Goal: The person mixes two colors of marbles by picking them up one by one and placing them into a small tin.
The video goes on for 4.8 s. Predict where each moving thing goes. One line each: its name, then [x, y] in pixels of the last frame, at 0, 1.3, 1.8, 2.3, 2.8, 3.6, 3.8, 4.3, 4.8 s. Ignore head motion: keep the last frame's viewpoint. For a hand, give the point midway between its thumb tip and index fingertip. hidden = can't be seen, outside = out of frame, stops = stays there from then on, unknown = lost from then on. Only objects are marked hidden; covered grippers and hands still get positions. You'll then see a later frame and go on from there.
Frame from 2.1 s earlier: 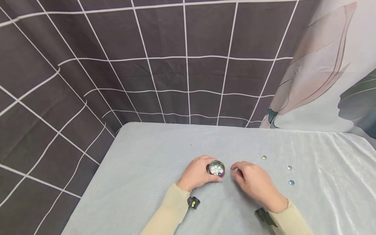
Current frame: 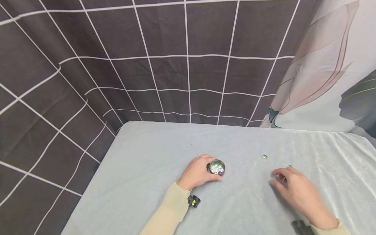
right hand: [274, 180] [294, 183] [295, 184] [296, 187] [296, 187] [296, 186] [296, 186] [296, 186] [294, 183]

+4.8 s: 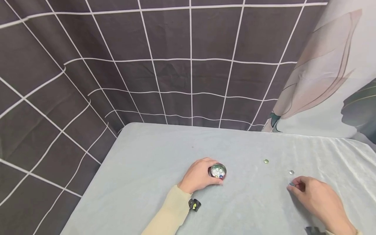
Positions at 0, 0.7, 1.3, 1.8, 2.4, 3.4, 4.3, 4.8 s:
blue glass marble: [292, 184] [279, 180] [267, 178] [258, 179] [250, 176] [237, 174] [227, 173] [223, 173]
right hand: [295, 188] [282, 184] [271, 182] [261, 182] [251, 180] [239, 178] [229, 176] [226, 176]

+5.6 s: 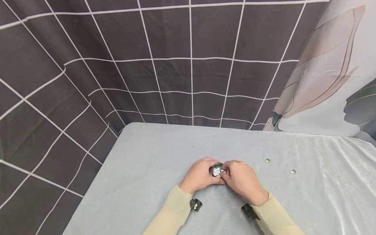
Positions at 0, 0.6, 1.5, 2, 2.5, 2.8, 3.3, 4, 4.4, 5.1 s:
right hand: [225, 174] [226, 174] [238, 170] [245, 170] [256, 171] [265, 171] [280, 171] [293, 170] [297, 172] [298, 173]

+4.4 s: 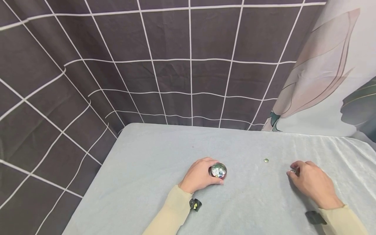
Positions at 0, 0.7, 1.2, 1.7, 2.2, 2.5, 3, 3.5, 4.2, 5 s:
clear glass marble: [293, 170] [292, 171] [287, 170] [280, 169] [269, 168] [264, 167] [259, 168] [249, 170] [238, 170] [227, 171]
right hand: [295, 171] [296, 173] [292, 172] [283, 172] [272, 170] [266, 170] [260, 170] [250, 173] [239, 173] [227, 174]

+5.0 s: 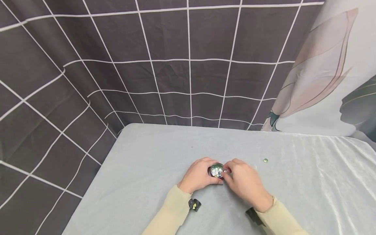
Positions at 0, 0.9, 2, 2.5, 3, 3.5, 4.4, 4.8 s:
right hand: [226, 174] [221, 175] [222, 174] [224, 172] [227, 171] [234, 169] [248, 167] [253, 165]

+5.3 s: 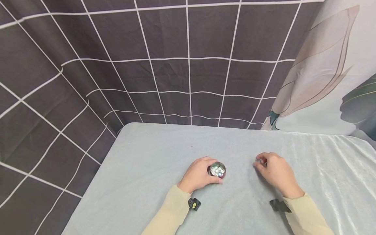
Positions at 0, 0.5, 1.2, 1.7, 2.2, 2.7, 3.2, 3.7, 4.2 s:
green glass marble: [265, 159] [265, 159] [266, 160] [267, 160] [266, 159] [266, 160] [263, 159] [260, 159] [257, 159]
right hand: [259, 163] [265, 161] [268, 162] [270, 163] [269, 163] [269, 163] [266, 162] [263, 162] [260, 162]

